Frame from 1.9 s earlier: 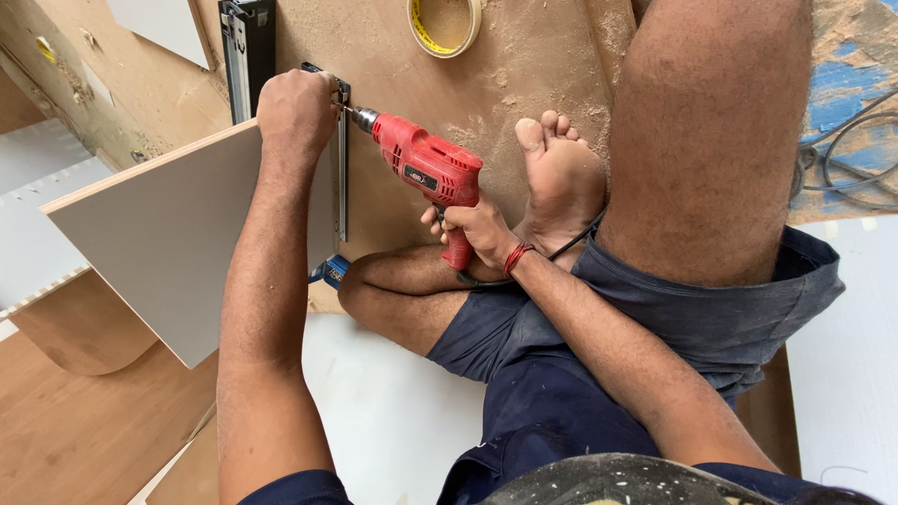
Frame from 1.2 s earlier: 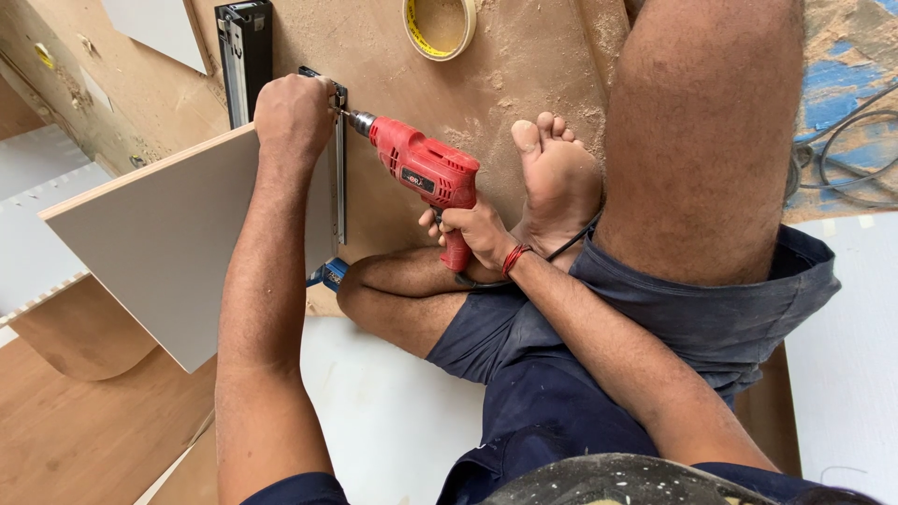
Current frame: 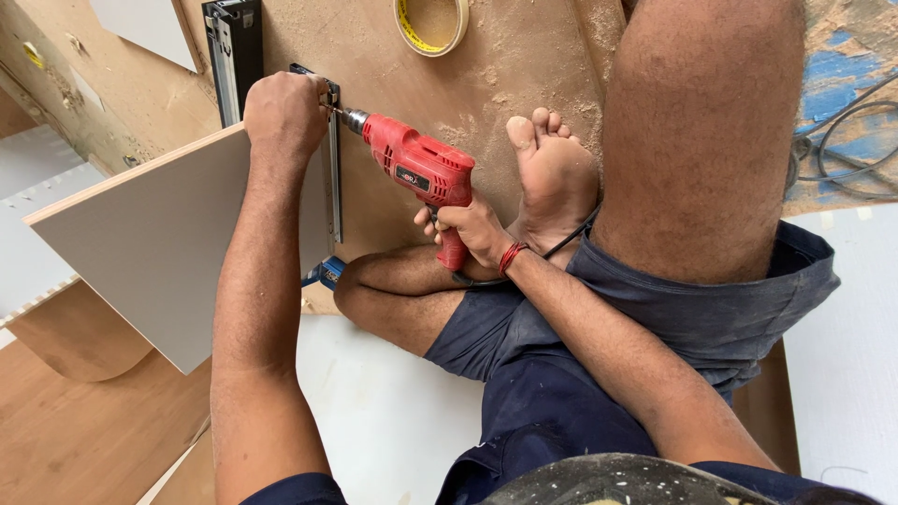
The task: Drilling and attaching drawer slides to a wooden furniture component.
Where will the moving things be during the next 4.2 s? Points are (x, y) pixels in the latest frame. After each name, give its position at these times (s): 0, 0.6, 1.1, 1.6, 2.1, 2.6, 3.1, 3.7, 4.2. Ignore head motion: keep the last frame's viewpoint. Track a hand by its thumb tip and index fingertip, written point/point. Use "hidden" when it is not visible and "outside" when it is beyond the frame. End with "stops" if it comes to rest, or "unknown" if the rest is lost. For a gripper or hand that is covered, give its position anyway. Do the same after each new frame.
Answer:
grey plywood panel with metal drawer slide: (184, 234) (187, 239) (188, 234) (188, 233) (191, 238) (192, 239) (194, 242) (197, 248) (197, 250)
left hand: (317, 102)/(322, 89) (324, 110)/(324, 94) (321, 102)/(325, 92) (322, 105)/(327, 90) (324, 111)/(324, 97) (325, 110)/(325, 96) (320, 114)/(322, 99) stops

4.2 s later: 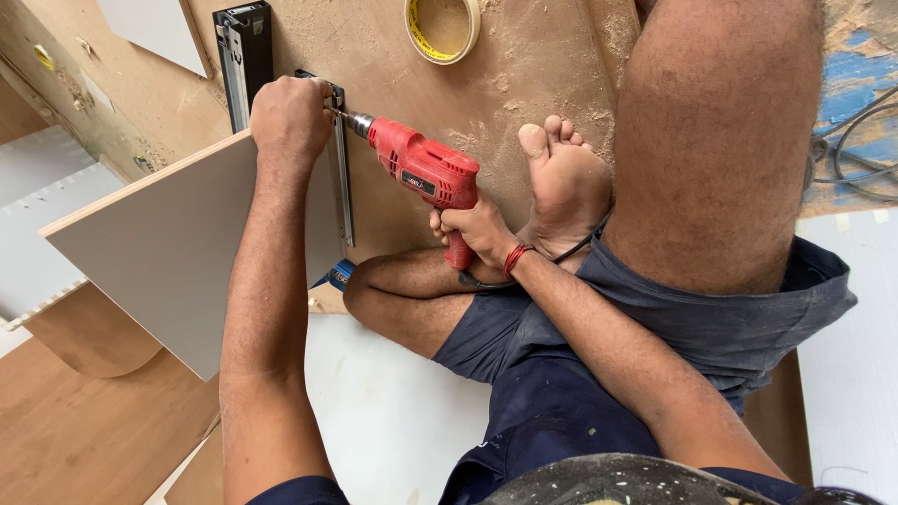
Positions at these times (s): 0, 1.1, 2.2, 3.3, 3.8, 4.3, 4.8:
grey plywood panel with metal drawer slide: (195, 243) (199, 249) (206, 252) (211, 255) stops
left hand: (325, 110)/(325, 92) (326, 117)/(326, 99) (331, 120)/(330, 102) (335, 130)/(321, 96) (320, 122)/(314, 125) (330, 117)/(327, 106) (333, 124)/(327, 105)

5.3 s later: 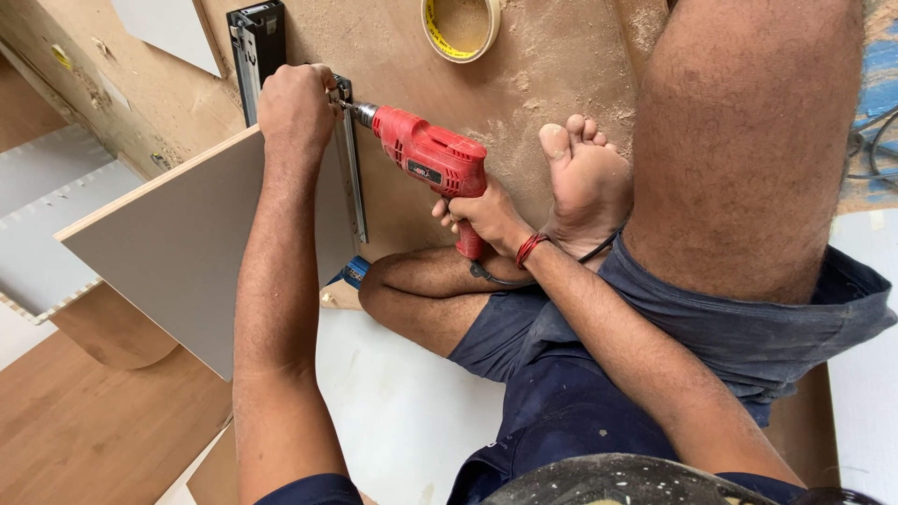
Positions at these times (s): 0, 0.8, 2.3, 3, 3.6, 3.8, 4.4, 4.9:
red corded electric drill: (429, 156) (428, 156) (432, 151) (431, 153) (443, 132) (446, 127) (539, 66) (503, 119)
grey plywood panel with metal drawer slide: (210, 240) (209, 242) (211, 235) (219, 230) (208, 234) (203, 240) (276, 307) (276, 307)
left hand: (333, 104)/(328, 85) (331, 105)/(326, 84) (333, 95)/(323, 72) (327, 83)/(320, 96) (332, 97)/(319, 98) (323, 90)/(323, 99) (478, 138)/(471, 116) (430, 113)/(431, 108)
right hand: (453, 207)/(441, 185) (450, 207)/(441, 192) (455, 207)/(440, 182) (449, 208)/(449, 186) (457, 194)/(441, 176) (460, 193)/(442, 171) (525, 157)/(518, 113) (503, 191)/(494, 158)

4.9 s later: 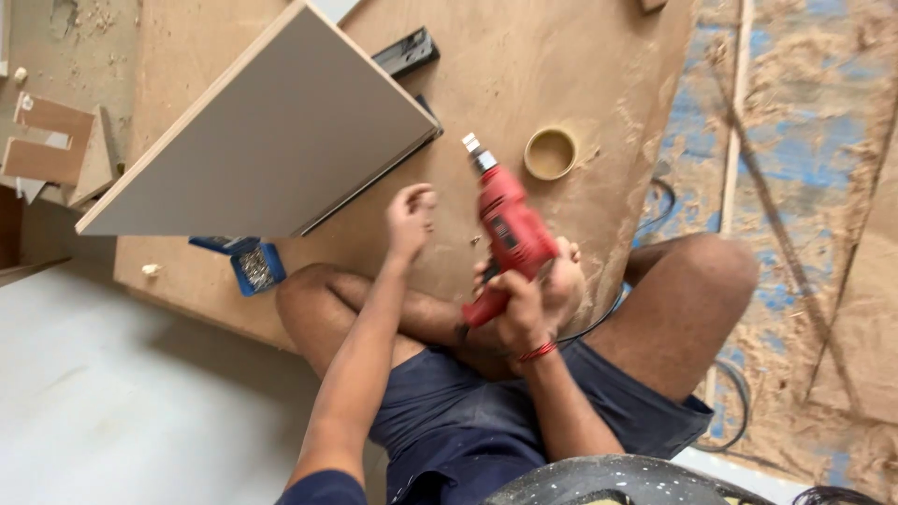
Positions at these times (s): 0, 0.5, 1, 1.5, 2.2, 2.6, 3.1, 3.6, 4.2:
red corded electric drill: (514, 231) (441, 385) (497, 371) (511, 389) (466, 399) (434, 359) (425, 329) (422, 300) (423, 294)
grey plywood panel with metal drawer slide: (274, 143) (274, 143) (274, 143) (274, 143) (274, 143) (274, 143) (330, 199) (359, 169) (365, 181)
small metal screw: hidden hidden hidden (403, 341) (364, 336) (349, 316) (349, 271) (356, 234) (356, 231)
left hand: (431, 194)/(430, 189) (330, 322)/(339, 314) (388, 306)/(399, 299) (393, 327)/(408, 319) (352, 393)/(374, 360) (304, 345)/(275, 330) (312, 300)/(301, 295) (328, 255)/(308, 246) (325, 250)/(318, 248)
right hand: (497, 281)/(491, 254) (478, 439)/(450, 406) (528, 430)/(500, 397) (541, 444)/(513, 410) (505, 431)/(471, 372) (475, 373)/(433, 334) (456, 344)/(423, 307) (453, 322)/(428, 277) (458, 313)/(427, 268)

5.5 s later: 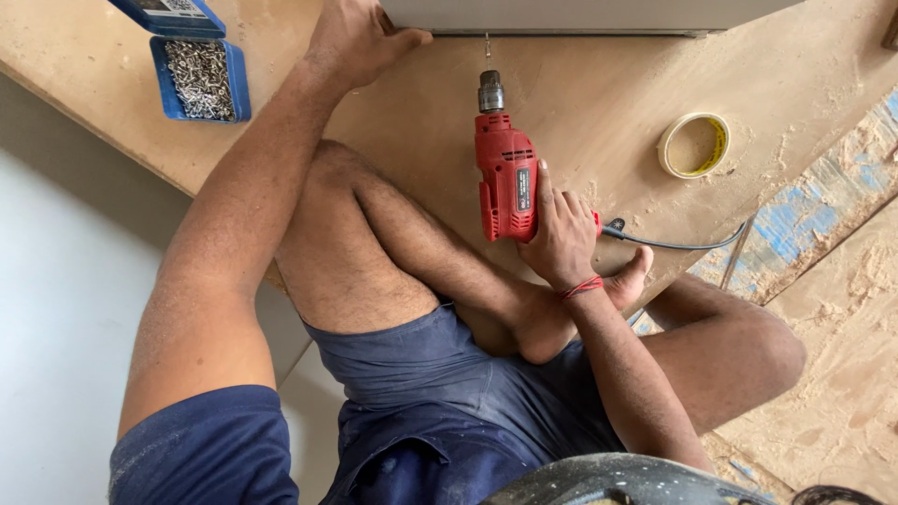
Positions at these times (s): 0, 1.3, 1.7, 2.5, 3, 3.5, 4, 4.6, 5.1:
grey plywood panel with metal drawer slide: (575, 14) (566, 31) (563, 33) hidden hidden hidden hidden (428, 35) (423, 36)
right hand: (519, 220)/(549, 160) (518, 217)/(549, 160) (520, 217)/(548, 161) (519, 216)/(547, 158) (519, 217)/(550, 157) (521, 208)/(553, 149) (533, 203)/(558, 148) (532, 200)/(562, 149) (542, 202)/(562, 148)

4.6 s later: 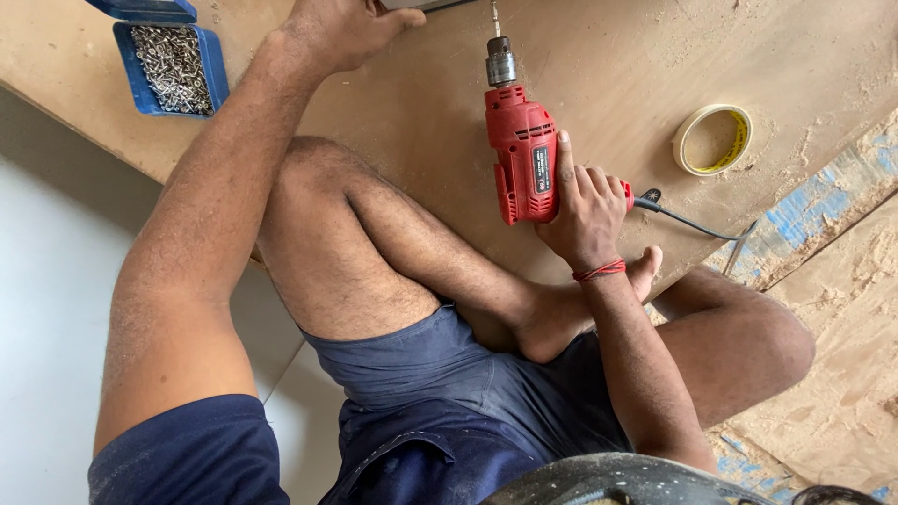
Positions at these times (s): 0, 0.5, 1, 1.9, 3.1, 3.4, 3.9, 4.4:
red corded electric drill: (523, 154) (524, 156) (528, 152) (532, 142) (541, 123) (542, 138) (618, 152) (605, 163)
grey plywood panel with metal drawer slide: (428, 3) (423, 4) (422, 3) outside outside outside outside outside
left hand: (412, 22)/(384, 30) (416, 27)/(383, 30) (413, 26)/(382, 33) (412, 25)/(397, 19) (413, 30)/(391, 20) (417, 43)/(389, 36) (418, 44)/(402, 33) (481, 132)/(471, 85)
right hand: (537, 186)/(571, 132) (547, 188)/(570, 131) (551, 180)/(573, 125) (569, 171)/(575, 111) (598, 135)/(578, 92) (596, 159)/(577, 112) (619, 204)/(663, 153) (586, 228)/(643, 165)

